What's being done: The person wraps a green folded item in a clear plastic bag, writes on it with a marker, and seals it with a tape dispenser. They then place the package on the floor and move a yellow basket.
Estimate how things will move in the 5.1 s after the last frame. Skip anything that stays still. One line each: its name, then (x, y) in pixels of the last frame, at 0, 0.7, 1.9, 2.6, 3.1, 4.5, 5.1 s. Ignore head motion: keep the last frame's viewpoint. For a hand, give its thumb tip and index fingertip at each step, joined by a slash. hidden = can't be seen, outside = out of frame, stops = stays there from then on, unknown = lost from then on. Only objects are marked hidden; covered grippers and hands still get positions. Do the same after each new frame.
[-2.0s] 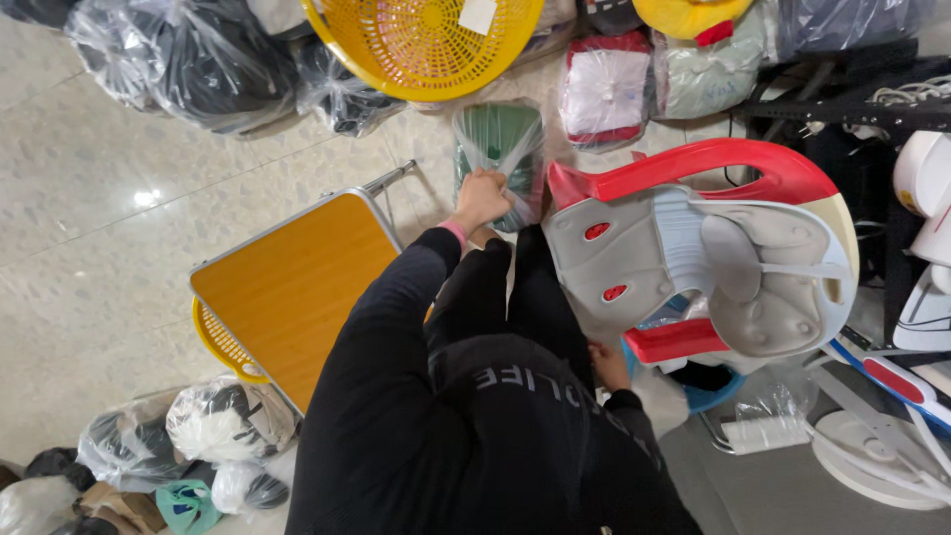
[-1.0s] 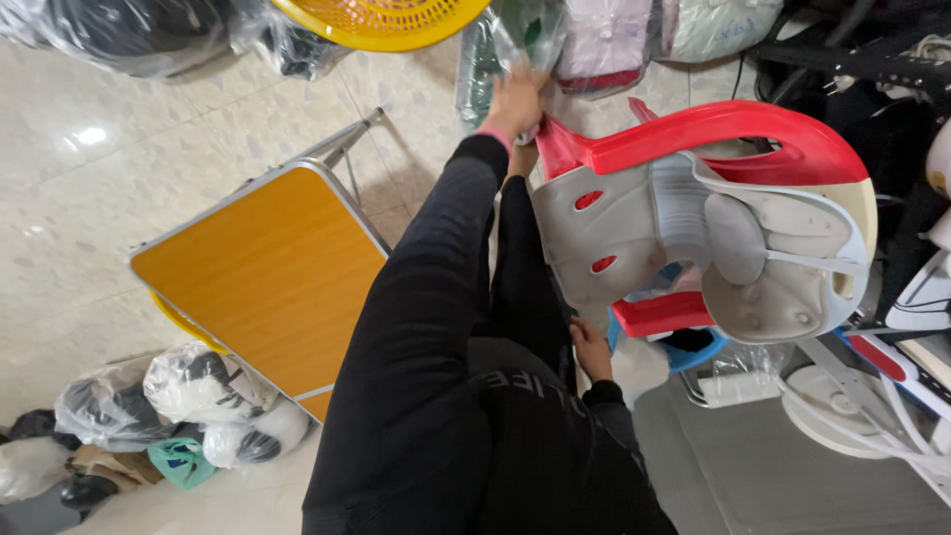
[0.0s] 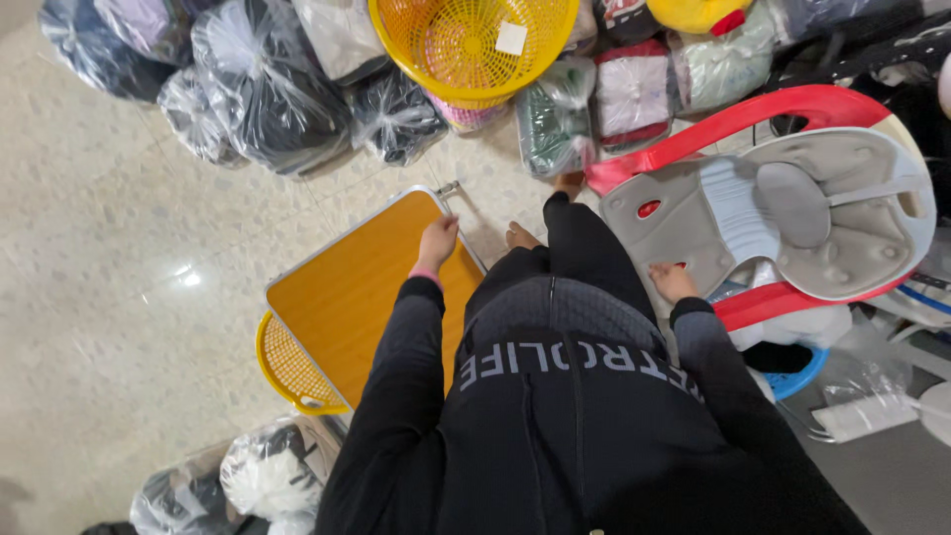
yellow plastic basket: (471, 36) (471, 36) outside (702, 99) (686, 255) (590, 417) (491, 431)
left hand: (458, 220)/(458, 214) (486, 211)/(485, 208) (487, 4)/(490, 11) (542, 42)/(536, 48) (661, 118)/(718, 74) (657, 368)/(658, 420) (588, 394)/(576, 443)
right hand: (640, 261)/(643, 259) (652, 243)/(654, 240) (583, 231)/(590, 228) (735, 76)/(811, 59) (644, 237)/(688, 238) (546, 402)/(533, 441) (492, 389)/(458, 421)

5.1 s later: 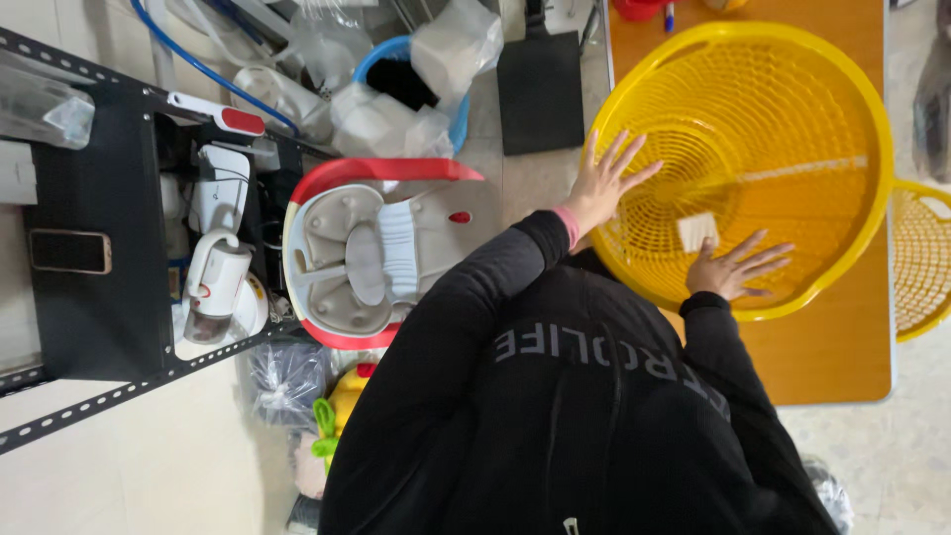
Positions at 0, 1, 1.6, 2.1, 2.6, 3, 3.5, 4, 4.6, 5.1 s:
empty clear plastic bag: hidden hidden (448, 27) (458, 54) (438, 52) (501, 55) (696, 114) (738, 260) stops
left hand: (613, 214)/(655, 168) (566, 57)/(563, 26) (472, 54)/(452, 36) (458, 56)/(458, 56) (413, 41)/(408, 47) outside (664, 75)/(669, 46) (674, 203)/(703, 169) (620, 196)/(646, 178) (670, 196)/(681, 185)
right hand: (707, 236)/(773, 229) (584, 112)/(636, 67) (486, 42)/(484, 27) (493, 48)/(491, 40) (483, 50)/(483, 39) (473, 22)/outside (678, 120)/(735, 78) (668, 212)/(732, 208) (653, 229)/(687, 235) (676, 245)/(701, 267)

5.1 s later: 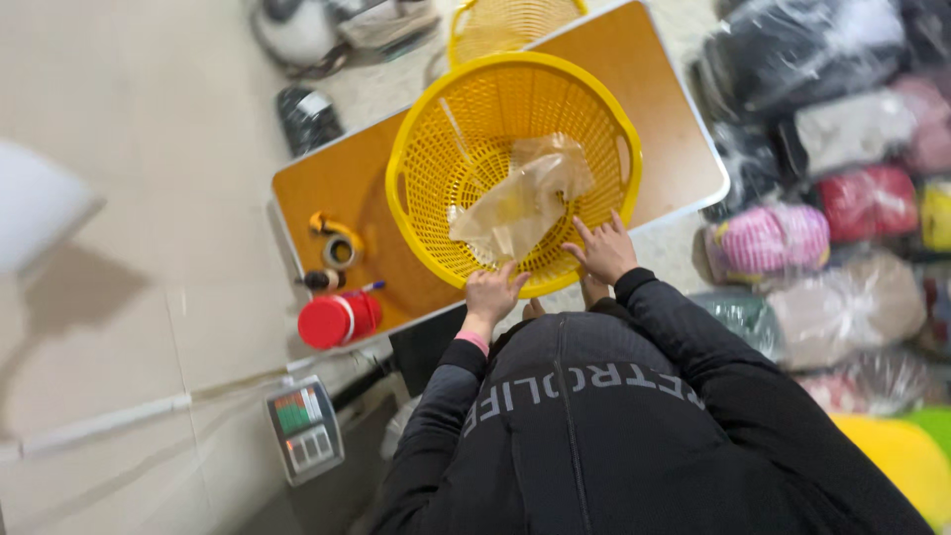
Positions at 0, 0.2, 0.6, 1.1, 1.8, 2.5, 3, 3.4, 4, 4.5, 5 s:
left hand: (528, 274)/(515, 264) (536, 252)/(524, 242) (569, 217)/(556, 212) (629, 188)/(614, 187) (648, 158)/(620, 125) (684, 158)/(661, 115) (697, 106)/(672, 108) (700, 100)/(680, 112) (706, 94)/(690, 115) (702, 90)/(687, 107) (696, 91)/(688, 104)
right hand: (566, 249)/(578, 219) (581, 250)/(588, 214) (688, 258)/(715, 231) (775, 236)/(802, 211) (674, 158)/(680, 108) (705, 117)/(709, 67) (796, 91)/(793, 40) (836, 82)/(833, 36) (835, 54)/(826, 6) (766, 9)/outside outside

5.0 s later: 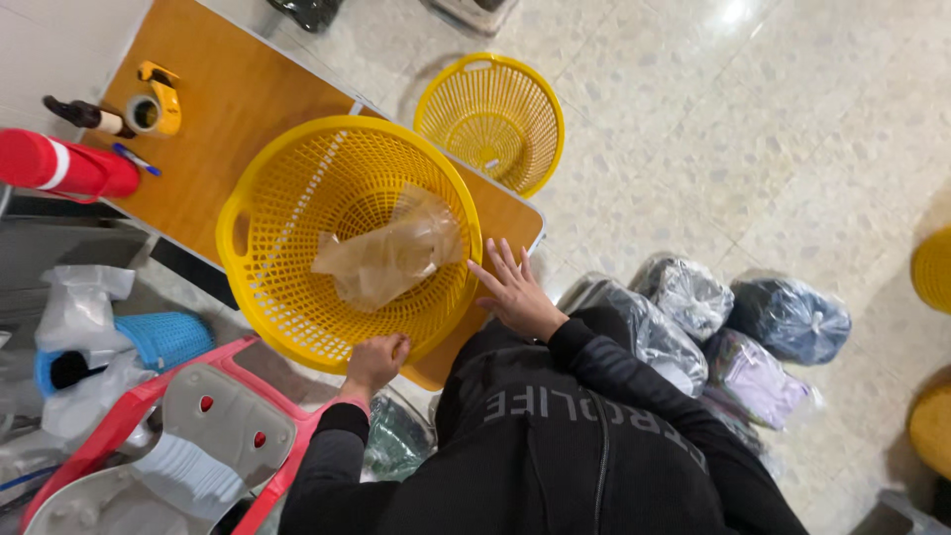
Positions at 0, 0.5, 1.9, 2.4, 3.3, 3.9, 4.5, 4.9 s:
yellow plastic basket: (351, 244) (358, 247) (419, 237) (419, 239) (436, 230) (443, 230) stops
empty clear plastic bag: (389, 251) (389, 251) (389, 251) (389, 251) (389, 251) (389, 251) (453, 234) (459, 231)
left hand: (407, 343)/(403, 342) (463, 269)/(446, 258) (521, 205)/(495, 194) (526, 214)/(494, 202) (531, 238)/(507, 243) (521, 250)/(491, 255) (468, 268)/(434, 257) (480, 286)/(442, 277)
right hand: (481, 303)/(472, 261) (509, 264)/(493, 221) (529, 213)/(499, 181) (528, 219)/(492, 193) (546, 220)/(527, 208) (539, 241)/(519, 241) (534, 251)/(509, 226) (530, 262)/(538, 236)

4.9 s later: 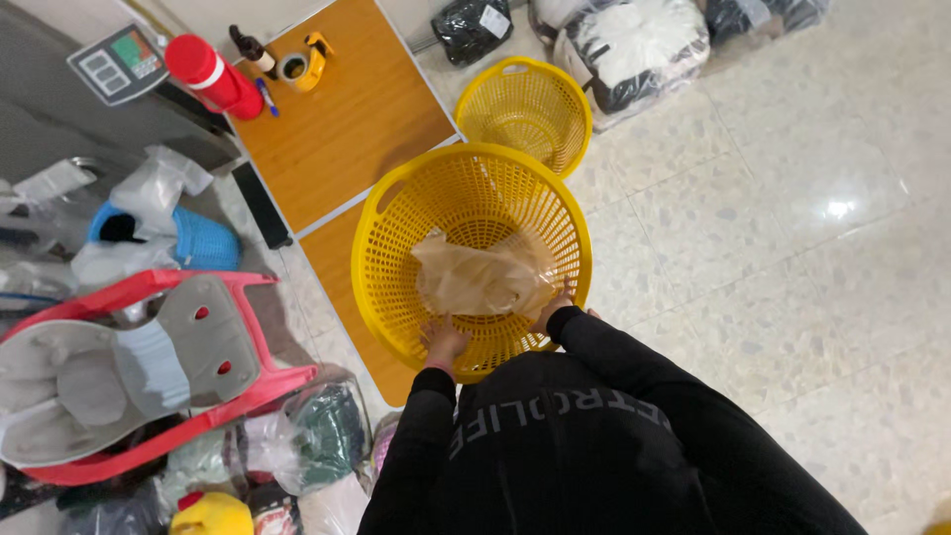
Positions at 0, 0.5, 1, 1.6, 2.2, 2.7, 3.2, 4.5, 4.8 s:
yellow plastic basket: (471, 262) (486, 262) (558, 261) (695, 234) (710, 204) (699, 198) (703, 172) (833, 156) (833, 156)
empty clear plastic bag: (483, 275) (485, 280) (529, 277) (633, 257) (656, 243) (655, 236) (669, 206) stops
left hand: (474, 329)/(446, 305) (485, 329)/(452, 308) (551, 334)/(516, 311) (633, 288)/(617, 260) (645, 259)/(645, 244) (647, 227)/(641, 225) (676, 205)/(670, 196) (778, 164)/(781, 122) (799, 170)/(801, 128)
right hand: (528, 331)/(547, 312) (551, 331)/(567, 300) (615, 338)/(630, 314) (688, 334)/(698, 330) (693, 288)/(700, 293) (693, 257)/(706, 268) (705, 229)/(713, 228) (802, 174)/(841, 151) (837, 171)/(875, 150)

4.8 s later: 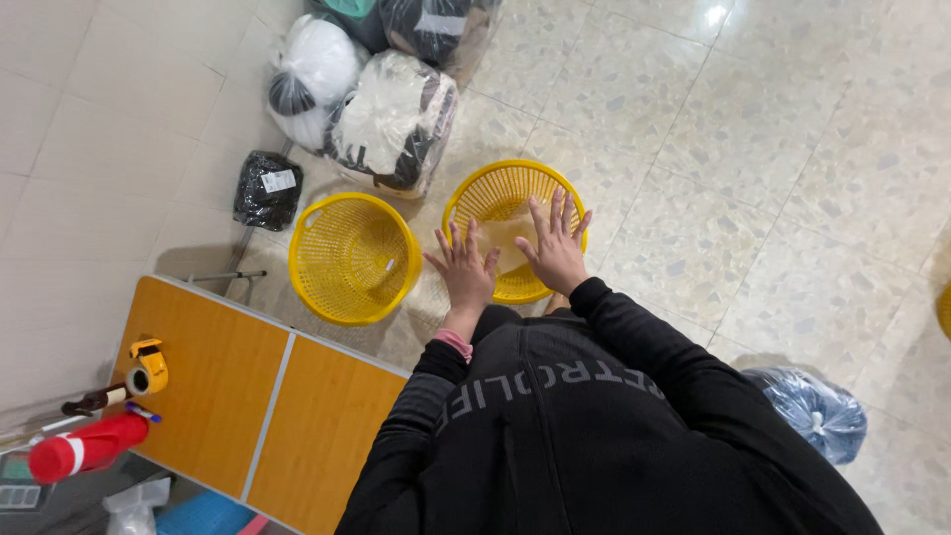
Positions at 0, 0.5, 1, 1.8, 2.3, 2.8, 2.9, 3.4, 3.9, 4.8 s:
left hand: (497, 252)/(471, 222) (530, 241)/(506, 206) (559, 221)/(541, 183) (585, 64)/(568, 20) (576, 60)/(556, 23) (565, 79)/(543, 45) (553, 96)/(528, 64) (417, 251)/(381, 249) (392, 377)/(367, 404) (482, 399)/(489, 435)
right hand: (518, 241)/(535, 201) (551, 247)/(572, 206) (579, 228)/(609, 194) (632, 84)/(672, 48) (631, 73)/(667, 36) (595, 77)/(622, 39) (571, 85)/(594, 46) (445, 213)/(434, 172) (377, 315)/(346, 292) (433, 365)/(403, 376)

